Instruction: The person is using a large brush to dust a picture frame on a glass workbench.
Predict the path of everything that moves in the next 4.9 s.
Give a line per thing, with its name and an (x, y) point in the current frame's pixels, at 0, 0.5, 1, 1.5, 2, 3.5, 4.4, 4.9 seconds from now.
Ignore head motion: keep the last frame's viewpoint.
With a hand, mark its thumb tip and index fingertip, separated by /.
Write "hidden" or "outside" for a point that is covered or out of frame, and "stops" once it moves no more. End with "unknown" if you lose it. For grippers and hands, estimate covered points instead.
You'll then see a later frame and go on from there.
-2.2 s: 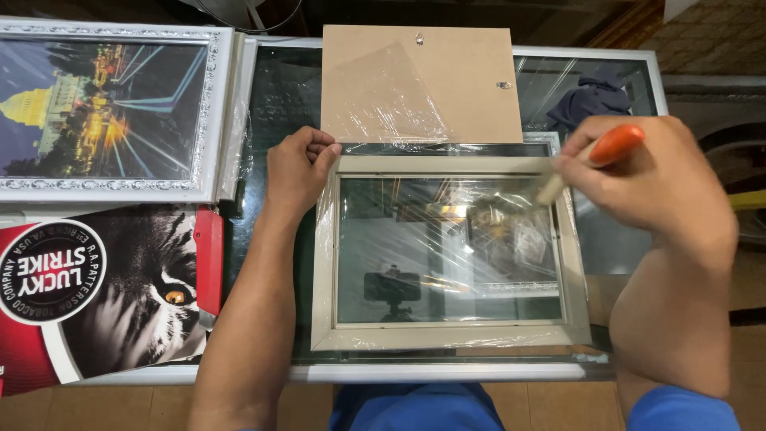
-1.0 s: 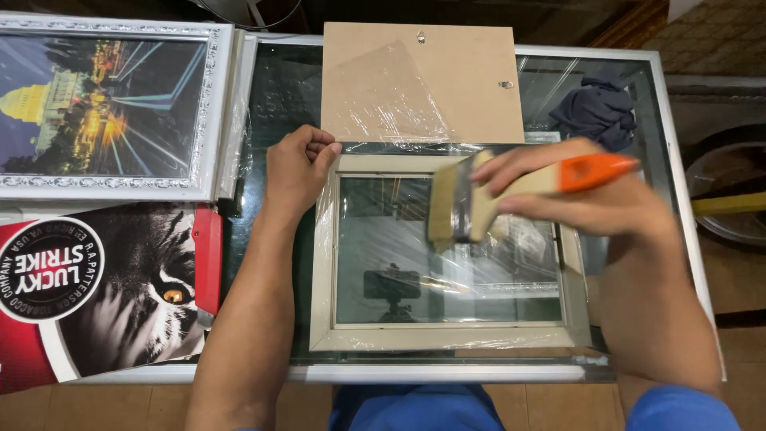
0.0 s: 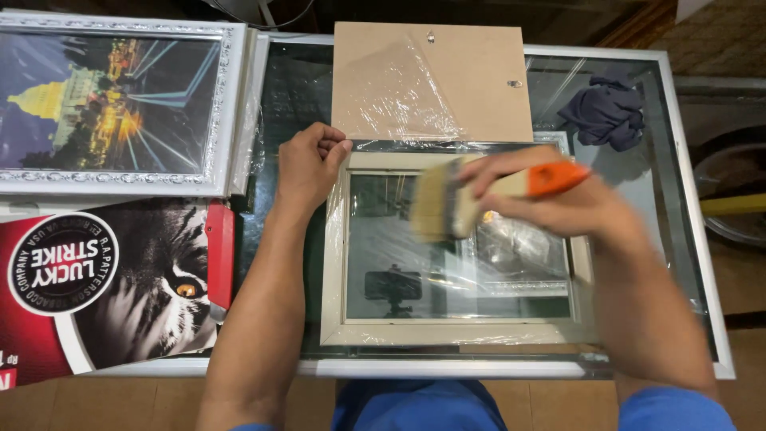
wide paintbrush with orange-tipped handle: (493, 192) (582, 265) (560, 201) (565, 202) (544, 285) (459, 211) (433, 315) (682, 222)
right hand: (487, 209)/(477, 202) (580, 254)/(577, 258) (554, 205)/(559, 195) (553, 204)/(563, 194) (540, 297)/(532, 288) (465, 254)/(460, 221) (457, 369)/(443, 330) (655, 213)/(649, 220)

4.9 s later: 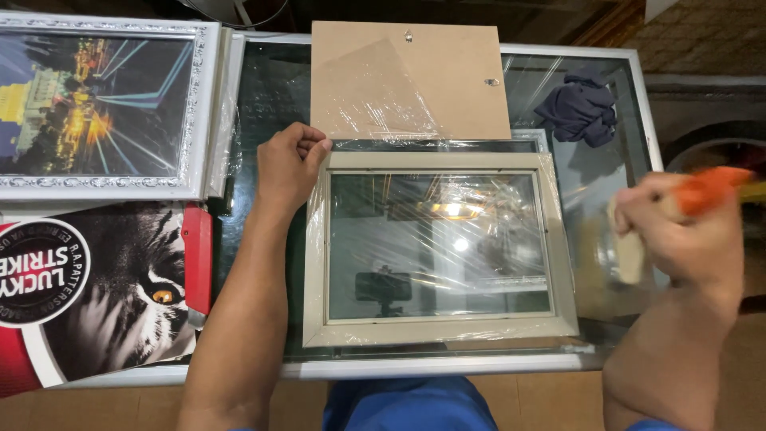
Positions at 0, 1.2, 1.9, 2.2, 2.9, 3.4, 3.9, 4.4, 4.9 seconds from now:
wide paintbrush with orange-tipped handle: (652, 218) (455, 252) (604, 182) (596, 165) (443, 283) (402, 240) (420, 216) (393, 278) (383, 332)
right hand: (627, 210)/(622, 217) (451, 260)/(446, 250) (577, 194)/(576, 164) (566, 170)/(570, 154) (442, 285)/(424, 262) (407, 240)/(379, 220) (403, 225)/(392, 202) (381, 291)/(364, 276) (396, 340)/(372, 326)

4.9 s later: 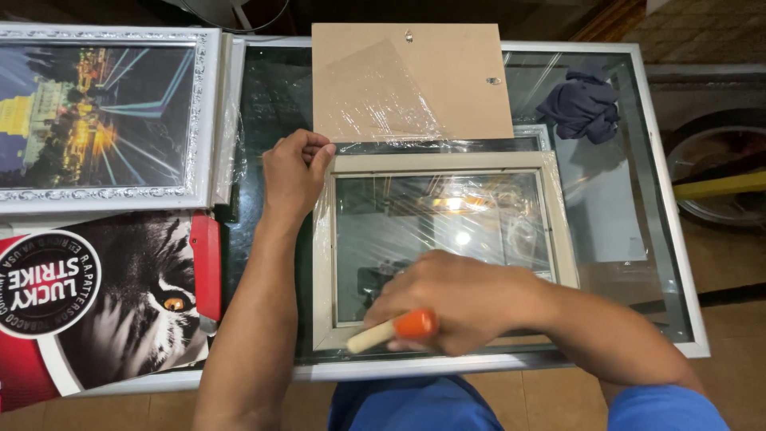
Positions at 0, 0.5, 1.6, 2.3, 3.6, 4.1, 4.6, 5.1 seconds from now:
wide paintbrush with orange-tipped handle: (385, 332) (389, 300) (393, 178) (583, 157) (555, 207) (627, 174) (518, 226) (538, 270)
right hand: (398, 339)/(374, 325) (394, 305)/(377, 283) (381, 185)/(371, 154) (541, 165)/(548, 133) (539, 220)/(535, 173) (594, 171)/(600, 144) (502, 241)/(487, 211) (535, 282)/(504, 260)

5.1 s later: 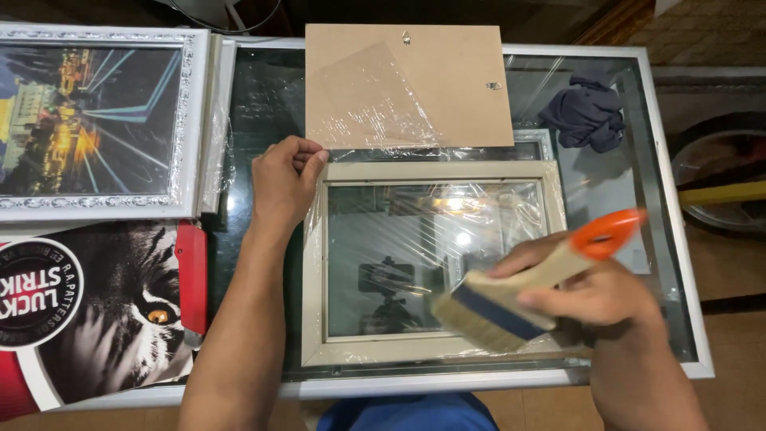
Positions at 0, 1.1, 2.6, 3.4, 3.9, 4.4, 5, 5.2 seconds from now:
wide paintbrush with orange-tipped handle: (536, 283) (530, 293) (364, 250) (415, 250) (414, 237) (460, 178) (438, 184) (498, 202)
left hand: (320, 159)/(319, 157) (320, 160)/(316, 156) (316, 153)/(318, 155) (386, 207)/(409, 169) (432, 243)/(436, 218) (469, 180)/(469, 167) (459, 189)/(460, 180) (514, 207)/(517, 195)
right hand: (533, 294)/(501, 272) (530, 314)/(502, 294) (360, 273)/(366, 269) (413, 290)/(432, 267) (545, 159)/(526, 152) (554, 154)/(524, 153) stops

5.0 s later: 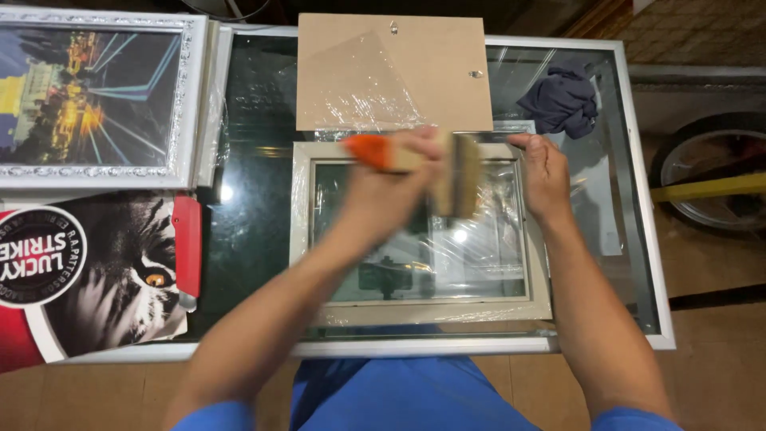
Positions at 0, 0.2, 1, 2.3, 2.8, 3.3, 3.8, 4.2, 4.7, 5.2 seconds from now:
wide paintbrush with orange-tipped handle: (419, 164) (478, 184) (474, 172) (311, 182) (478, 193) (278, 186) (484, 176) (285, 190) (469, 213) (248, 255)
left hand: (438, 169)/(440, 160) (493, 188)/(496, 177) (485, 179)/(482, 169) (328, 189)/(331, 170) (481, 198)/(486, 186) (298, 190)/(296, 175) (503, 187)/(505, 181) (300, 199)/(303, 182) (477, 219)/(478, 207) (267, 263)/(273, 248)
right hand: (536, 138)/(508, 139) (534, 136)/(509, 139) (525, 138)/(506, 143) (518, 140)/(506, 144) stops

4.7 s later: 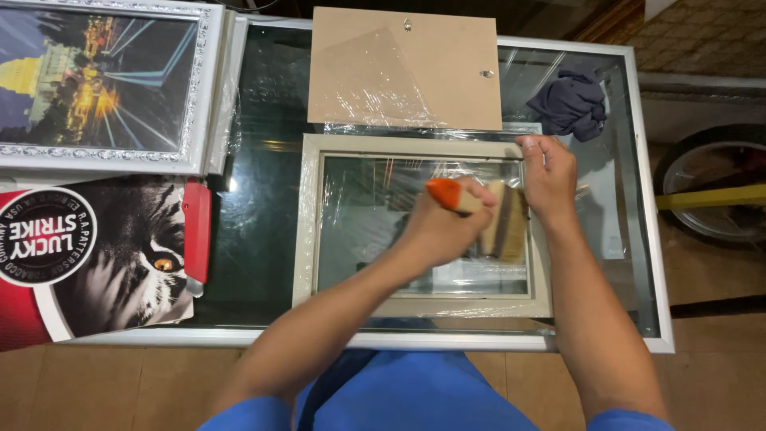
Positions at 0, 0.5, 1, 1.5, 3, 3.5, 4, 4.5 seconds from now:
wide paintbrush with orange-tipped handle: (481, 210) (263, 241) (495, 242) (282, 190) (445, 72) (474, 81) (497, 81) (525, 87)
left hand: (489, 216)/(490, 205) (280, 249)/(287, 235) (505, 247)/(508, 237) (287, 205)/(279, 196) (459, 96)/(451, 77) (471, 105)/(471, 93) (501, 104)/(509, 81) (518, 103)/(523, 87)

